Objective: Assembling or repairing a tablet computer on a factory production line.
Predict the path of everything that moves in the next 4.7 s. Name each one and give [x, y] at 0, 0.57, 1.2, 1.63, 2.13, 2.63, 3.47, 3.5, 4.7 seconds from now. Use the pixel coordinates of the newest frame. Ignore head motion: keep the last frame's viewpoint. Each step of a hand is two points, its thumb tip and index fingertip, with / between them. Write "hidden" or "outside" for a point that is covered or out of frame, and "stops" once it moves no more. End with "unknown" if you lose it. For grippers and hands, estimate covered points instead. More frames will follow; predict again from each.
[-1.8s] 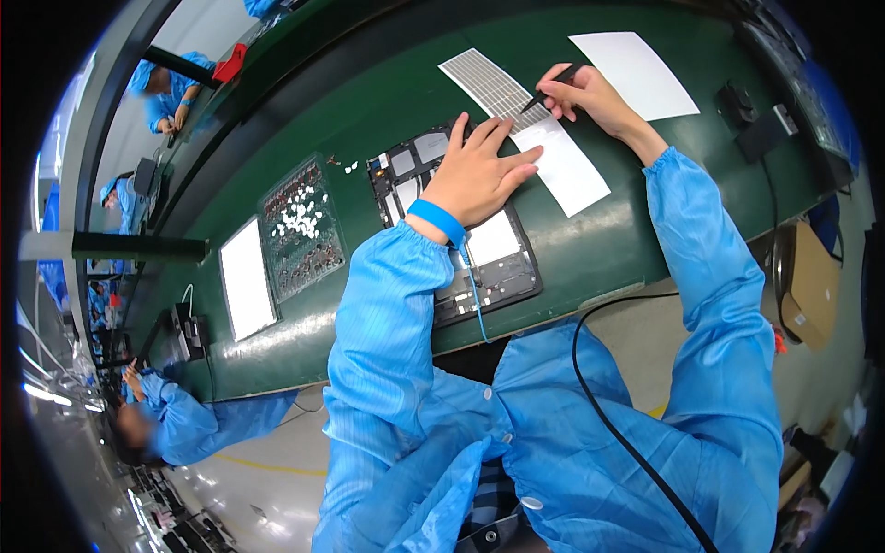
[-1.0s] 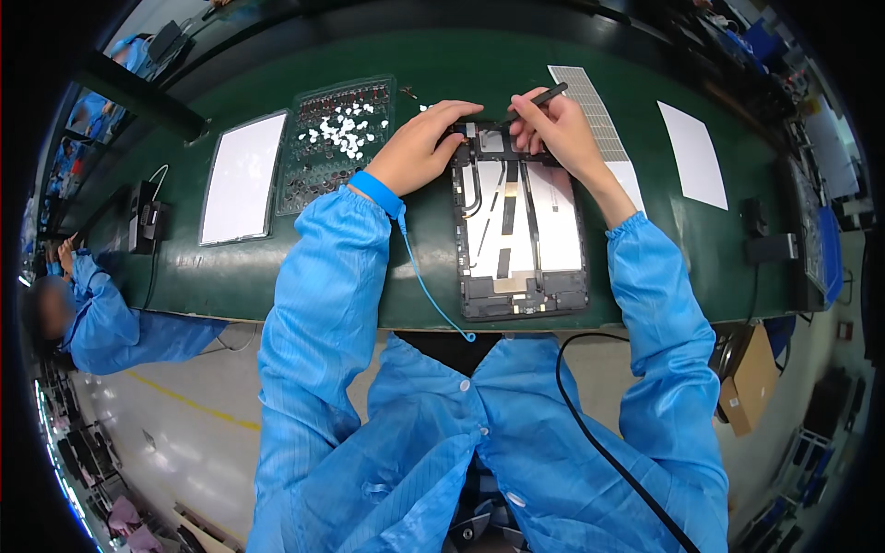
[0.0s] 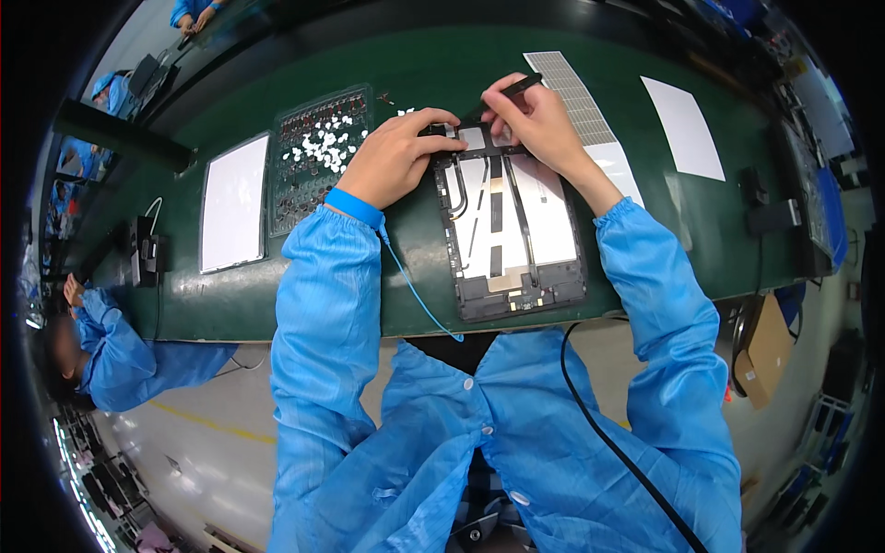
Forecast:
black tweezers: [505, 95] [620, 134] [613, 123] [617, 130] [640, 115] [632, 120] [551, 100] [549, 101] [585, 105]
left hand: [424, 151]/[460, 143] [526, 143]/[536, 128] [570, 139]/[559, 112] [566, 133]/[548, 124] [580, 159]/[587, 140] [582, 162]/[584, 153] [488, 135]/[499, 113] [489, 136]/[501, 112] [507, 147]/[520, 134]
right hand: [487, 94]/[485, 97] [606, 150]/[600, 113] [590, 137]/[597, 114] [592, 133]/[601, 121] [633, 105]/[620, 106] [620, 115]/[615, 116] [541, 89]/[538, 100] [541, 89]/[538, 100] [571, 96]/[564, 91]

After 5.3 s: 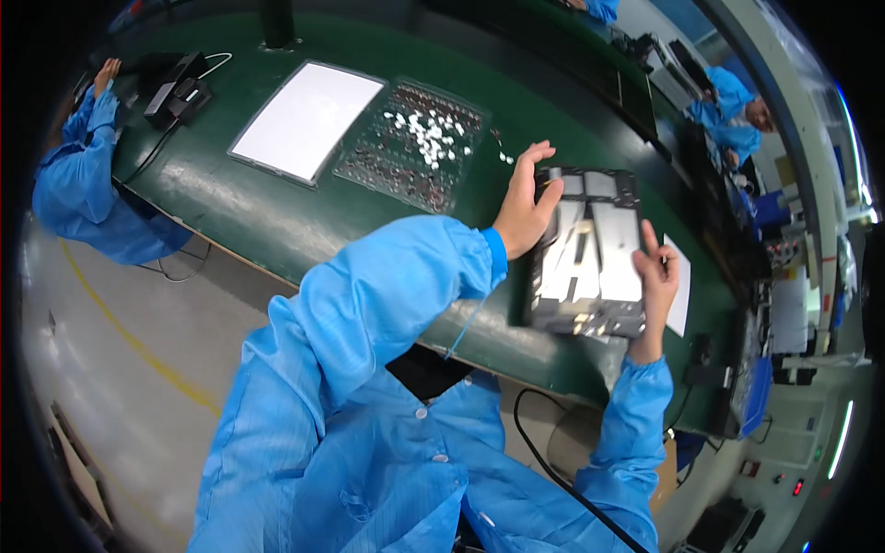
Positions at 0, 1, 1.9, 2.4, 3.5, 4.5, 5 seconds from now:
open tablet with exposed internals: [588, 252] [550, 83] stops
black tweezers: hidden [639, 232] [584, 222] [575, 229] [565, 219] [591, 123] hidden
long white sheet of gray adhesive strips: hidden [616, 264] [654, 286] [654, 286] [654, 286] hidden hidden
left hand: [558, 187]/[551, 154] [575, 211]/[581, 210] [560, 227]/[567, 227] [475, 185]/[472, 178] [484, 137]/[483, 131] [570, 262]/[570, 265] [559, 235]/[570, 240]
right hand: [636, 250]/[654, 250] [626, 218]/[627, 216] [568, 218]/[568, 210] [562, 222]/[561, 216] [554, 218]/[553, 212] [580, 115]/[583, 107] [564, 53]/[570, 47]

